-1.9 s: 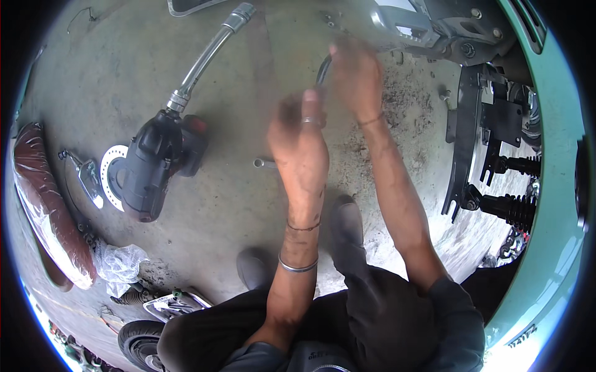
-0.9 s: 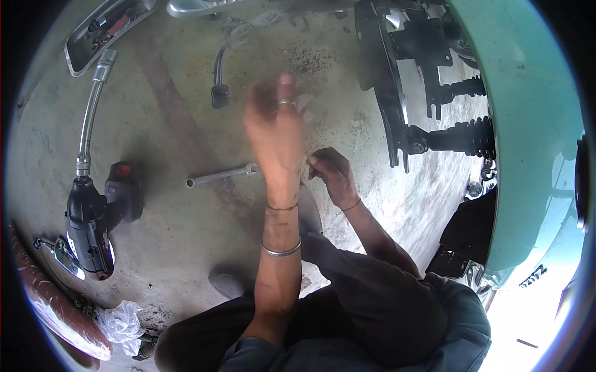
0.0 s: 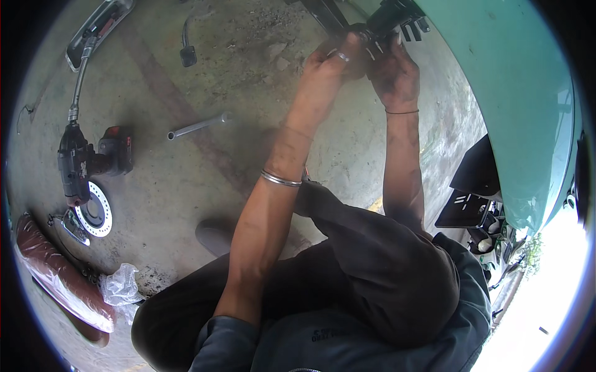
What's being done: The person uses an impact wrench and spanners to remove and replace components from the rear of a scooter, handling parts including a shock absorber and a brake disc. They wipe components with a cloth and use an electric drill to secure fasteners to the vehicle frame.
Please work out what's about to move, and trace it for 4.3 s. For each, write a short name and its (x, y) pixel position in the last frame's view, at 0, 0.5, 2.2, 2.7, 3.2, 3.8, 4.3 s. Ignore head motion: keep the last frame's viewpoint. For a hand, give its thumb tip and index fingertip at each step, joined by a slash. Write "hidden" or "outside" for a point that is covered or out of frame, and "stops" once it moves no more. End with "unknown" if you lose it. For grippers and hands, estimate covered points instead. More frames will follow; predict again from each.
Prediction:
black and red cordless impact wrench: (80, 162) (80, 162) (80, 162) (80, 162) (80, 162) (70, 174) (67, 177)
long chrome socket extension bar: (80, 78) (80, 78) (80, 78) (80, 78) (80, 78) (79, 72) (111, 93)
left hand: (351, 36)/(360, 44) (352, 36)/(359, 43) (366, 36)/(363, 47) (363, 38)/(362, 47) (359, 35)/(359, 45) (74, 86)/(65, 96) (108, 114)/(98, 110)
right hand: (399, 41)/(382, 25) (390, 35)/(378, 20) (399, 32)/(387, 18) (421, 33)/(404, 19) (420, 31)/(401, 15) (270, 101)/(266, 106) (113, 64)/(116, 65)

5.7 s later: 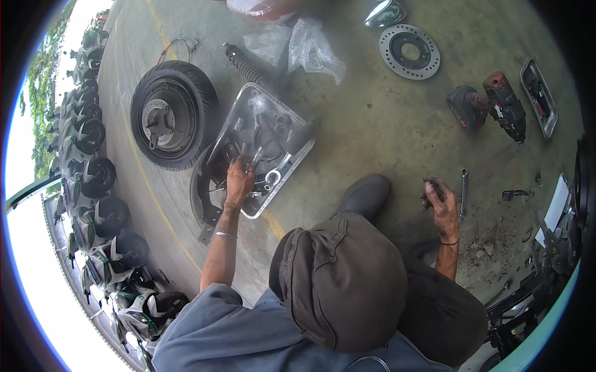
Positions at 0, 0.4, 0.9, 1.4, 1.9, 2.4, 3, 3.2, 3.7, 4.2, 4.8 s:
chrome ratchet wrench with green-tipped handle: (271, 179) (274, 165) (411, 214) (423, 201) (419, 188) (420, 194) (414, 198) (426, 195) (374, 177) (250, 163) hidden
short chrome socket: hidden hidden hidden (410, 167) (403, 168) (403, 180) (400, 184) (385, 182) hidden hidden (415, 189)
left hand: (253, 164)/(249, 158) (287, 170)/(281, 161) (382, 201)/(393, 198) (408, 186)/(402, 179) (408, 173)/(399, 166) (403, 187)/(396, 180) (397, 190)/(395, 179) (378, 190)/(372, 180) (357, 148)/(377, 154) (258, 126)/(259, 127) (413, 189)/(418, 174)
right hand: (429, 185)/(425, 181) (437, 187)/(433, 185) (409, 203)/(404, 191) (414, 212)/(425, 181) (410, 202)/(426, 172) (413, 196)/(421, 176) (410, 199)/(414, 181) (433, 190)/(436, 177) (382, 206)/(385, 174) (381, 208)/(380, 189) (424, 183)/(415, 174)

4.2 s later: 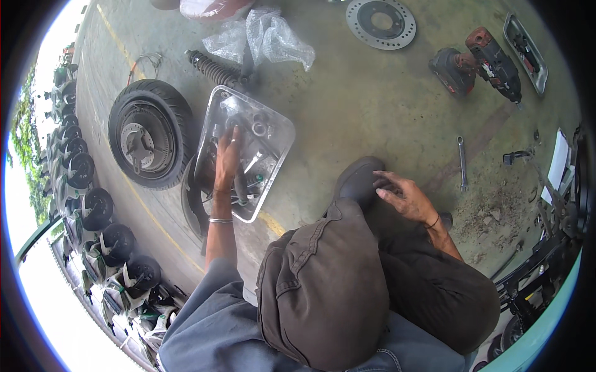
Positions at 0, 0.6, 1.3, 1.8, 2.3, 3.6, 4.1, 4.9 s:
black and red cordless impact wrench: (488, 65) (488, 65) (484, 62) (442, 82) (455, 117) (437, 109) (478, 168) (502, 243)
silver combination spanner: (463, 164) (463, 164) (463, 164) (463, 164) hidden (455, 157) (466, 254) (487, 308)
short chrome socket: hidden (414, 168) (519, 136) (515, 139) (493, 148) (465, 138) (482, 189) (506, 278)
left hand: (238, 129)/(240, 128) (412, 169)/(415, 152) (468, 82)/(474, 67) (434, 101)/(442, 86) (448, 134)/(453, 119) (430, 121)/(440, 104) (462, 179)/(470, 160) (479, 244)/(491, 239)
right hand: (381, 192)/(377, 173) (423, 160)/(411, 151) (524, 146)/(519, 133) (527, 149)/(515, 139) (506, 155)/(495, 149) (452, 163)/(465, 159) (471, 250)/(473, 247) (502, 305)/(497, 296)

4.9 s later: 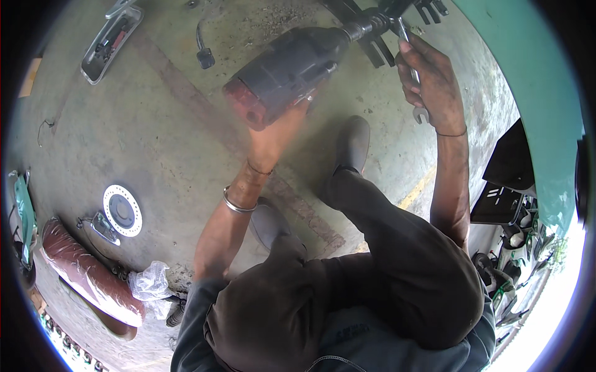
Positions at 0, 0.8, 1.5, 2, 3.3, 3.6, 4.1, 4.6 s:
black and red cordless impact wrench: (285, 76) (304, 81) (316, 81) (307, 75) (301, 69) (307, 74) (305, 73) (304, 78)
short chrome socket: (365, 27) (373, 29) (377, 26) (373, 26) (373, 26) (377, 26) (375, 27) (372, 25)
left hand: (306, 100)/(298, 80) (309, 107)/(301, 87) (321, 94)/(299, 68) (305, 94)/(295, 62) (320, 86)/(304, 66) (323, 82)/(287, 46) (318, 90)/(295, 61) (321, 86)/(307, 61)
right hand: (405, 41)/(392, 48) (411, 48)/(408, 40) (406, 55)/(406, 39) (404, 52)/(406, 37) (402, 51)/(406, 37) (405, 47)/(407, 36) (402, 53)/(406, 38) (408, 50)/(405, 34)

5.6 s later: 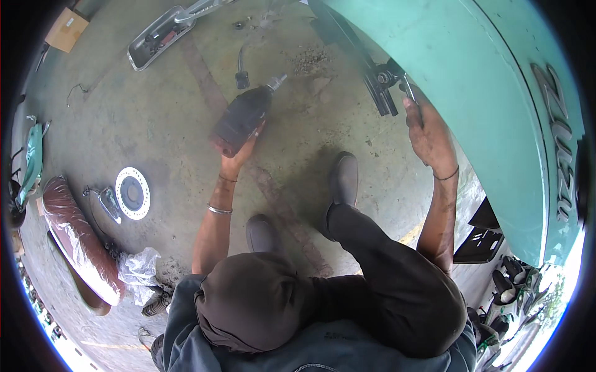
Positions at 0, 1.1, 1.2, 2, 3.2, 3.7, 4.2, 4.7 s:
black and red cordless impact wrench: (241, 121) (315, 130) (321, 128) (325, 121) (324, 124) (323, 124) (323, 123) (322, 118)
short chrome socket: (278, 81) (378, 92) (383, 89) (383, 83) stops
left hand: (260, 124)/(256, 114) (323, 154)/(322, 135) (325, 154)/(324, 133) (322, 145)/(319, 121) (324, 151)/(321, 126) (319, 139)/(319, 115) (319, 137)/(317, 124) (317, 134)/(319, 119)

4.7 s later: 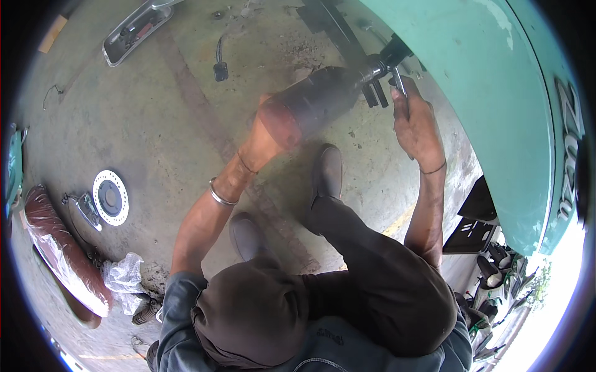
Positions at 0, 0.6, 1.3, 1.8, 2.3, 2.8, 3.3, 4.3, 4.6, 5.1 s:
black and red cordless impact wrench: (308, 105) (319, 89) (314, 98) (314, 99) (314, 100) (315, 107) (185, 126) (215, 163) (203, 224) outside
silver combination spanner: (404, 107) (404, 92) (406, 100) (405, 98) (404, 100) (398, 101) (345, 134) (312, 164) (387, 205) (481, 263)
short chrome socket: (376, 70) (376, 66) (378, 66) (378, 67) (377, 67) (370, 69) (215, 43) (238, 98) (164, 145) outside
left hand: (304, 122)/(305, 106) (315, 108)/(305, 107) (308, 119)/(304, 114) (306, 124)/(300, 122) (306, 123)/(300, 123) (304, 123)/(305, 89) (216, 126)/(222, 117) (236, 167)/(237, 161) (234, 242)/(196, 217) outside
right hand: (397, 95)/(399, 84) (394, 85)/(397, 84) (398, 87)/(399, 78) (398, 91)/(399, 85) (398, 92)/(399, 85) (394, 87)/(395, 77) (342, 142)/(342, 132) (305, 165)/(303, 167) (371, 213)/(370, 212) (478, 267)/(476, 269)

